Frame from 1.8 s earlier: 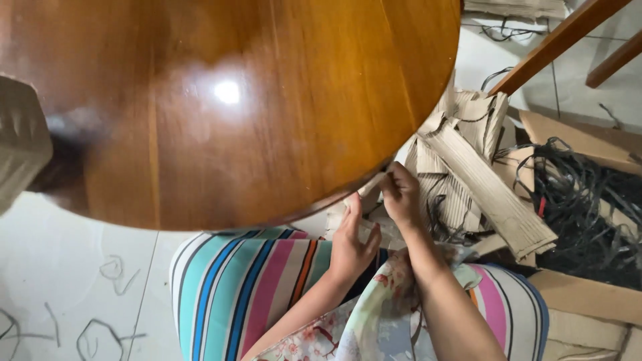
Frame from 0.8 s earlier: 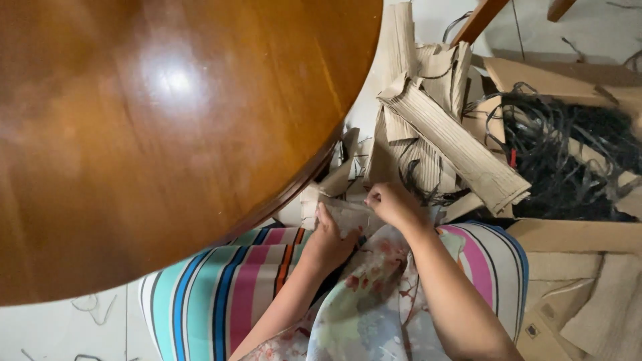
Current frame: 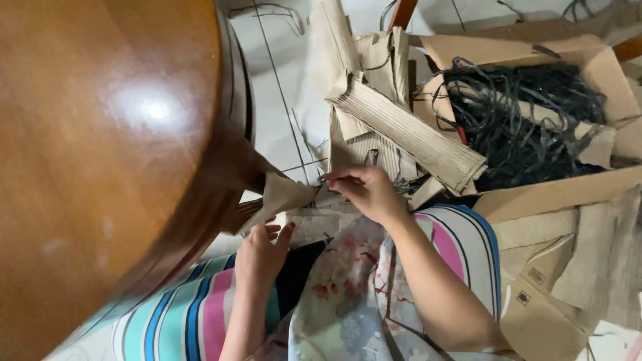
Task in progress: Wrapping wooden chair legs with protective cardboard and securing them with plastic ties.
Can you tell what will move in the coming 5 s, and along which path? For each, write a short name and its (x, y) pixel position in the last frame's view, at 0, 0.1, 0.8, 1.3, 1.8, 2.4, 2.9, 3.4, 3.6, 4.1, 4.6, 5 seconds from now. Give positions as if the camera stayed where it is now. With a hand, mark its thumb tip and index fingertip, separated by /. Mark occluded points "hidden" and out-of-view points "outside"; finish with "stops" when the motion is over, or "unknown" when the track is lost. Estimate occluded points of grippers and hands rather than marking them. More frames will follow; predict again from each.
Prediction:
corrugated cardboard wrap: (281, 198) (281, 202) (287, 184) (286, 188) (270, 213) (275, 210) (267, 200) (267, 200) (267, 200) hidden hidden hidden
wide black plastic tie: (323, 180) (305, 169) (302, 165) (282, 208) (275, 197) (264, 210) (255, 221) (269, 220) (273, 217) (276, 210) (263, 212) (281, 211)
left hand: (290, 224)/(277, 231) (288, 218)/(282, 228) (283, 200)/(274, 211) (279, 199)/(276, 201) (265, 207)/(257, 198) (264, 205)/(256, 201) (235, 229)/(202, 239) (290, 239)/(303, 239) (300, 242)/(315, 239) (298, 239)/(309, 236) (293, 254)/(306, 249) (255, 218)/(260, 206)
right hand: (331, 185)/(326, 180) (327, 188)/(324, 179) (312, 175)/(308, 165) (288, 169)/(298, 149) (243, 197)/(253, 175) (259, 185)/(264, 171) (263, 183)/(273, 162) (237, 178)/(250, 166) (255, 195)/(274, 168) (258, 208)/(273, 159) (287, 235)/(282, 206) (286, 217)/(280, 221)

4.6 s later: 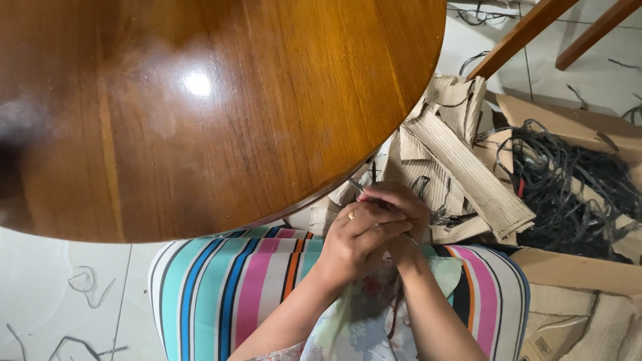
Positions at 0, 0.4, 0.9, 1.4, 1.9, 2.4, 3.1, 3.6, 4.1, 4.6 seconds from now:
wide black plastic tie: (365, 185) (381, 189) (378, 188) (373, 187) (370, 186) (371, 183) (380, 182) (361, 202) (385, 201) (374, 195)
left hand: (398, 225)/(409, 226) (358, 187)/(371, 177) (364, 185)/(377, 178) (362, 183)/(383, 180) (363, 194)/(375, 195) (359, 191)/(371, 194) (362, 195)/(358, 192) (335, 182)/(338, 184) (335, 167)/(333, 160) (347, 184)/(338, 172)
right hand: (372, 214)/(368, 189) (377, 198)/(374, 198) (374, 209)/(393, 206) (390, 188)/(386, 178) (377, 188)/(370, 180) (359, 188)/(374, 191) (394, 171)/(371, 183) (365, 210)/(353, 214) (369, 183)/(372, 192) (364, 183)/(362, 188)

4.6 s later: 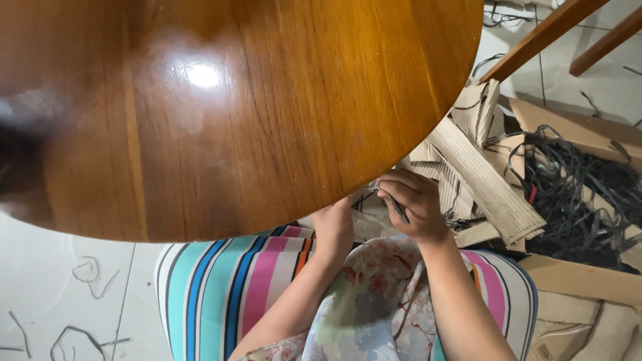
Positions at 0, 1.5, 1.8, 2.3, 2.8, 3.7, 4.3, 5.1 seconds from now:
glossy round wooden chair: (231, 110) (231, 110) (231, 110) (231, 110) (231, 110) (231, 110) (231, 110) (251, 103)
corrugated cardboard wrap: hidden hidden hidden hidden hidden hidden (371, 179) (342, 217)
wide black plastic tie: (386, 198) (367, 190) (367, 190) (367, 187) (366, 186) (382, 184) (382, 181) (376, 181)
left hand: (358, 185)/(349, 172) (378, 178)/(373, 167) (379, 177)/(369, 164) (360, 182)/(345, 173) (369, 186)/(347, 168) (354, 189)/(333, 169) (361, 183)/(343, 166) (309, 220)/(199, 239)
right hand: (378, 185)/(375, 190) (376, 183)/(373, 185) (382, 183)/(371, 182) (381, 182)/(367, 178) (373, 184)/(372, 182) (388, 183)/(383, 190) (378, 185)/(399, 161) (357, 183)/(359, 172)

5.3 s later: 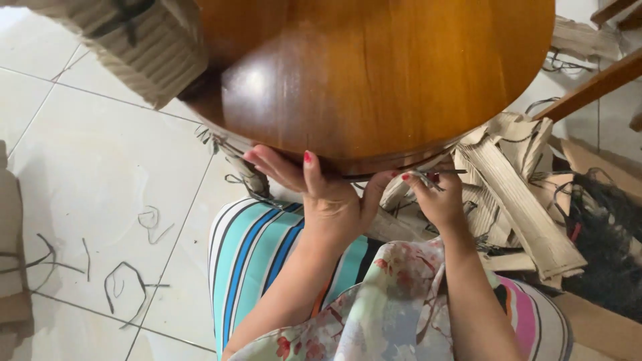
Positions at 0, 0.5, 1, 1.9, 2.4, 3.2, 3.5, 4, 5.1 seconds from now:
glossy round wooden chair: (356, 80) (367, 62) (357, 36) (336, 9) (310, 50) stops
corrugated cardboard wrap: (399, 189) (395, 170) (379, 160) (378, 132) (380, 145) stops
wide black plastic tie: (423, 174) (422, 158) (410, 149) (392, 127) (396, 124) stops
thin black plastic tie: hidden hidden hidden hidden (412, 148) (416, 161) (416, 163) (437, 142) (381, 164)
left hand: (393, 172)/(305, 154) (396, 154)/(317, 125) (383, 139)/(294, 104) (359, 129)/(299, 94) (423, 272)/(430, 263) (401, 253)/(389, 241) (397, 239)/(384, 221) (346, 174)/(341, 160) (351, 149)/(352, 153)
right hand: (405, 178)/(412, 176) (407, 159)/(416, 156) (398, 153)/(407, 148) (381, 140)/(397, 133) (461, 222)/(460, 209) (398, 186)/(393, 183) (428, 170)/(429, 169) (441, 147)/(441, 146) (393, 151)/(391, 157)

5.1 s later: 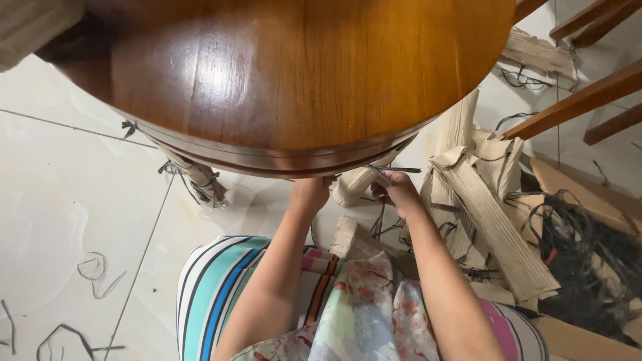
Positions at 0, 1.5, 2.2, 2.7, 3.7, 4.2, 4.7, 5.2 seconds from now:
left hand: (328, 177)/(330, 180) (358, 205)/(363, 195) (343, 204)/(340, 187) (330, 191)/(335, 201) (350, 197)/(347, 193) (360, 192)/(357, 191) (363, 197)/(359, 193) (361, 200)/(357, 194)
right hand: (372, 176)/(370, 182) (367, 208)/(367, 211) (359, 207)/(355, 207) (363, 200)/(360, 196) (383, 185)/(381, 186) (374, 202)/(374, 199) (371, 199)/(370, 197) (362, 197)/(367, 195)

